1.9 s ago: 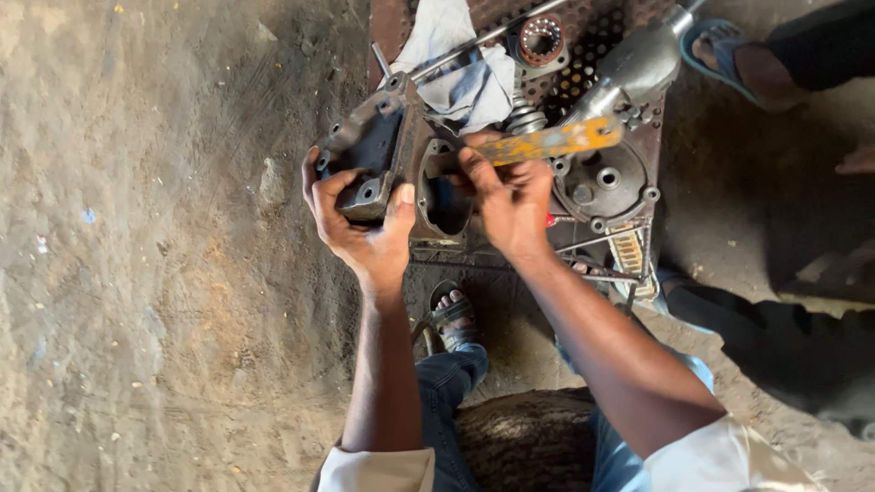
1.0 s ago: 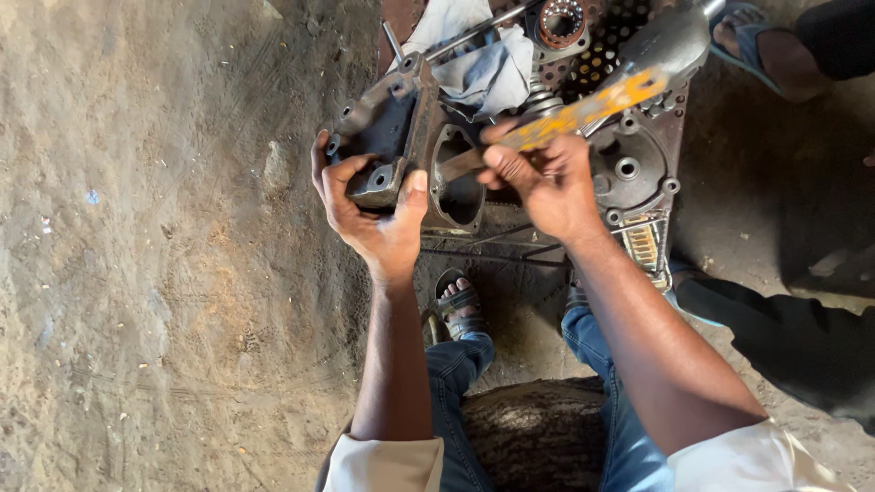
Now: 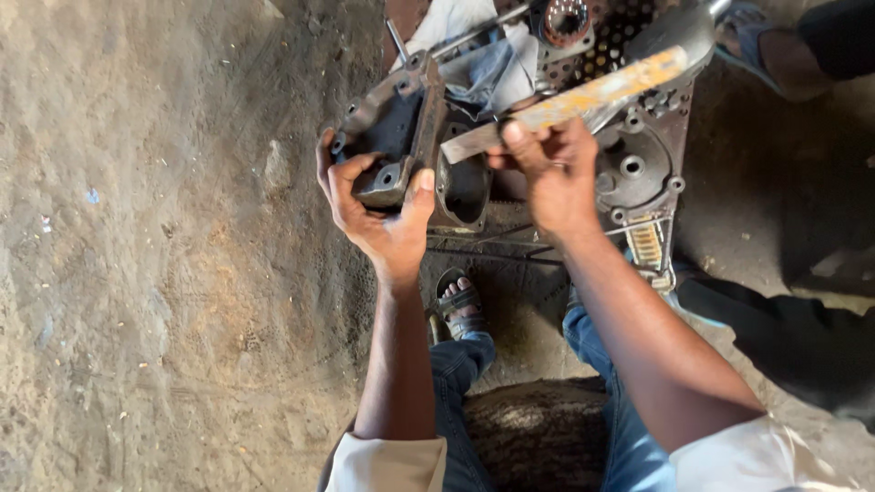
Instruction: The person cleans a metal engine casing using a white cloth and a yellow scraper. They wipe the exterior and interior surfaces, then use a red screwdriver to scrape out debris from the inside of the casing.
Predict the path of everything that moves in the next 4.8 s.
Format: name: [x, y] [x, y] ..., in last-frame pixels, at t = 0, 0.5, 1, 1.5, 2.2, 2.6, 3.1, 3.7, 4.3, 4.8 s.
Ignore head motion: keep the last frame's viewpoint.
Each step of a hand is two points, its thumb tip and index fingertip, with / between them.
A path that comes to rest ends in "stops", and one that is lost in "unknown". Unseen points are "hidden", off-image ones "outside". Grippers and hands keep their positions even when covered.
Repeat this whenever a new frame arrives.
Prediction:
yellow scraper blade: [566, 105] [551, 75] [553, 88] [534, 101] [524, 103] [520, 107] [522, 101] [504, 95] [499, 101] [498, 109]
right hand: [514, 122]/[528, 119] [475, 127]/[493, 112] [477, 132]/[495, 122] [474, 135]/[488, 129] [468, 141]/[492, 138] [467, 146]/[493, 143] [463, 155]/[487, 147] [455, 170]/[470, 150] [468, 198]/[473, 174] [473, 213]/[466, 187]

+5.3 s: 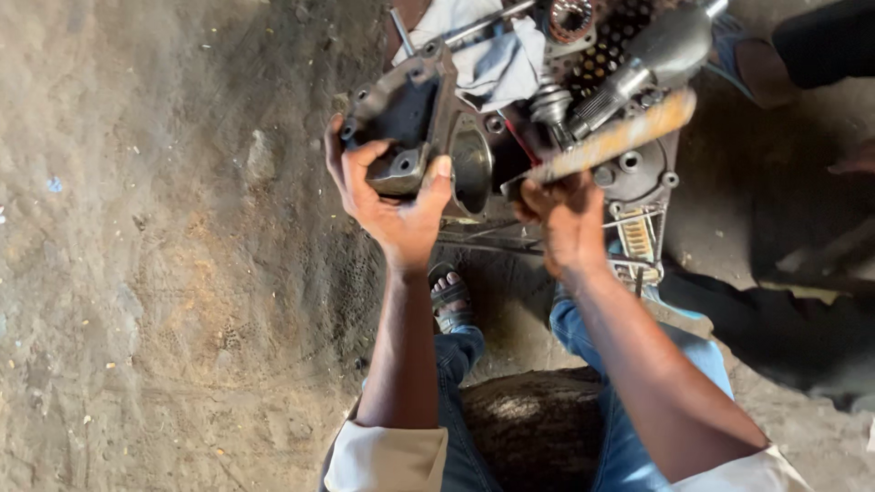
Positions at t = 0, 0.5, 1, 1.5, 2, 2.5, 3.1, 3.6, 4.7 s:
yellow scraper blade: [602, 145] [603, 156] [593, 184] [576, 199] [622, 142] [529, 200] [520, 215] [538, 250] [505, 281]
right hand: [521, 183]/[529, 171] [520, 179]/[529, 175] [515, 199]/[519, 196] [509, 212]/[511, 207] [535, 159]/[537, 145] [528, 148]/[534, 114] [514, 228]/[488, 143] [494, 199]/[487, 153] [457, 203]/[457, 168]

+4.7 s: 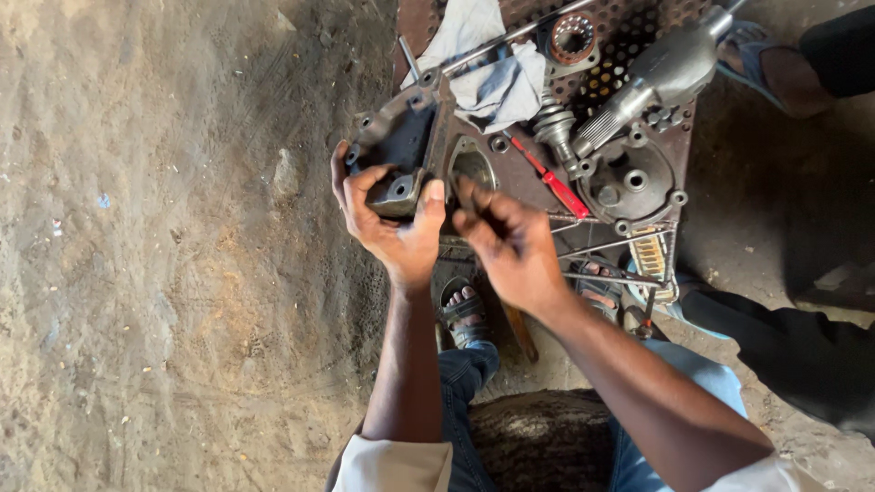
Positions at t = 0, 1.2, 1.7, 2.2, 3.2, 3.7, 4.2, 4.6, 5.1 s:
metal engine casing: [421, 156] [423, 161] [425, 163] [427, 164] [425, 164] [426, 159] [421, 163] [395, 175] [391, 189]
yellow scraper blade: [509, 303] hidden hidden [541, 240] [602, 146] [594, 147] [599, 124] [589, 131] [610, 124]
left hand: [441, 187]/[389, 173] [440, 185]/[390, 171] [443, 188]/[390, 173] [444, 189]/[394, 174] [445, 188]/[393, 175] [439, 186]/[392, 172] [391, 184]/[362, 170] [320, 193]/[320, 181] [317, 207]/[320, 196]
right hand: [462, 226]/[463, 192] [501, 205]/[494, 188] [498, 187]/[494, 162] [512, 178]/[515, 148] [561, 176]/[546, 163] [535, 184]/[541, 159] [547, 159]/[562, 140] [536, 163]/[555, 138] [538, 157]/[571, 122]

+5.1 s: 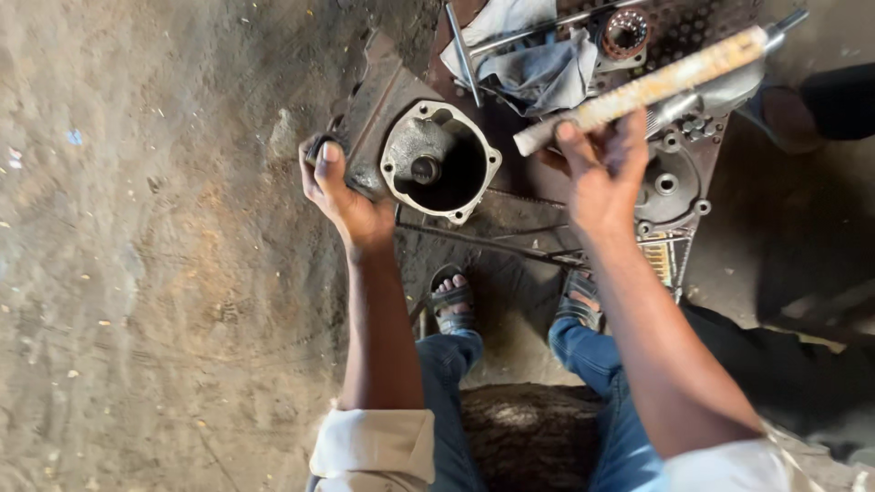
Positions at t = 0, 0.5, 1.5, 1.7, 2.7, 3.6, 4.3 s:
metal engine casing: [406, 139] [402, 138] [403, 136] [402, 134] [412, 135] [399, 124] [399, 121]
yellow scraper blade: [640, 92] [628, 55] [572, 89] [561, 97] [598, 125] [575, 143] [542, 146]
left hand: [327, 149]/[329, 139] [321, 158]/[322, 143] [328, 157]/[323, 145] [333, 156]/[328, 144] [356, 158]/[346, 155] [343, 158]/[339, 159] [347, 157]/[338, 156]
right hand: [562, 120]/[598, 88] [551, 117]/[601, 61] [505, 170]/[561, 94] [498, 177]/[551, 97] [502, 179]/[547, 129] [488, 175]/[528, 144] [450, 189]/[488, 154]

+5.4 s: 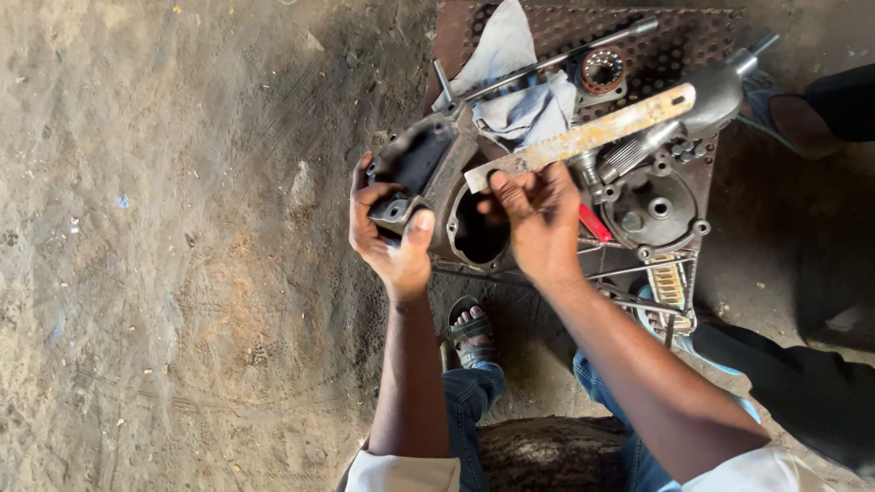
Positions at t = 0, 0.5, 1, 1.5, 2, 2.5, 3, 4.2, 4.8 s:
yellow scraper blade: [581, 138] [589, 132] [537, 143] [536, 149] [531, 110] hidden hidden [504, 188] [504, 188]
left hand: [427, 214]/[396, 189] [451, 209]/[410, 186] [453, 214]/[413, 190] [453, 215]/[412, 190] [412, 217]/[382, 184] [401, 214]/[379, 188] [386, 211]/[370, 188] [388, 220]/[361, 157] [412, 212]/[392, 167]
right hand: [502, 175]/[515, 175] [512, 172]/[520, 162] [493, 197]/[505, 193] [490, 214]/[506, 210] [546, 203]/[540, 174] [530, 208]/[542, 197] [493, 227]/[487, 212] [482, 235]/[464, 201] [484, 229]/[469, 196]

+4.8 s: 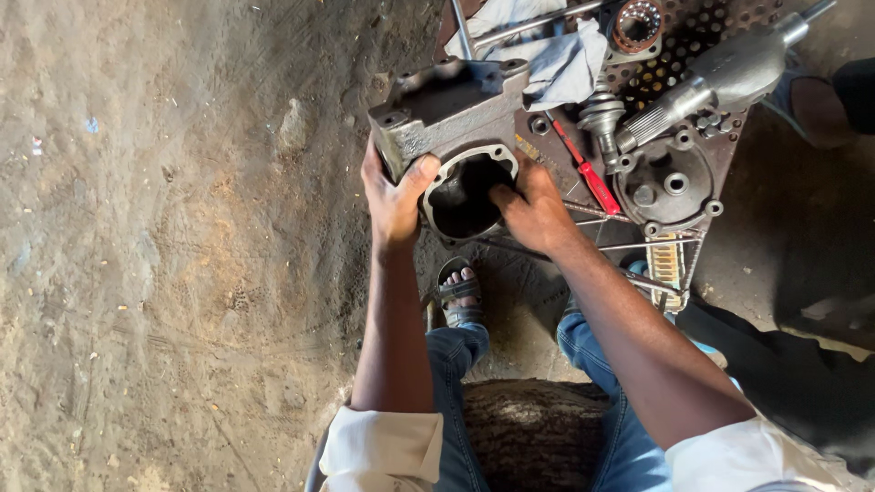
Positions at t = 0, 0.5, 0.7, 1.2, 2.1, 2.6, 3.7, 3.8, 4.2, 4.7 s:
metal engine casing: [453, 148] [457, 142] [454, 135] [443, 140] [447, 140] [447, 141] [462, 137] [460, 131] [465, 130] [458, 132]
red screwdriver: [585, 169] [585, 169] [585, 169] [565, 156] [571, 192] [555, 209] [507, 208] [500, 208] stops
left hand: [431, 165]/[409, 115] [429, 131]/[425, 119] [420, 120]/[418, 110] [407, 125]/[407, 119] [411, 130]/[413, 126] [413, 129]/[409, 119] [454, 131]/[432, 120] [450, 130]/[429, 119] [456, 130]/[433, 121] [443, 131]/[424, 118]
right hand: [499, 193]/[486, 157] [500, 185]/[491, 160] [497, 178]/[492, 163] [562, 176]/[562, 145] [603, 142]/[588, 116] [561, 185]/[557, 174] [518, 174]/[533, 172] [521, 177]/[533, 175] [515, 175]/[523, 176] [511, 178]/[522, 173]

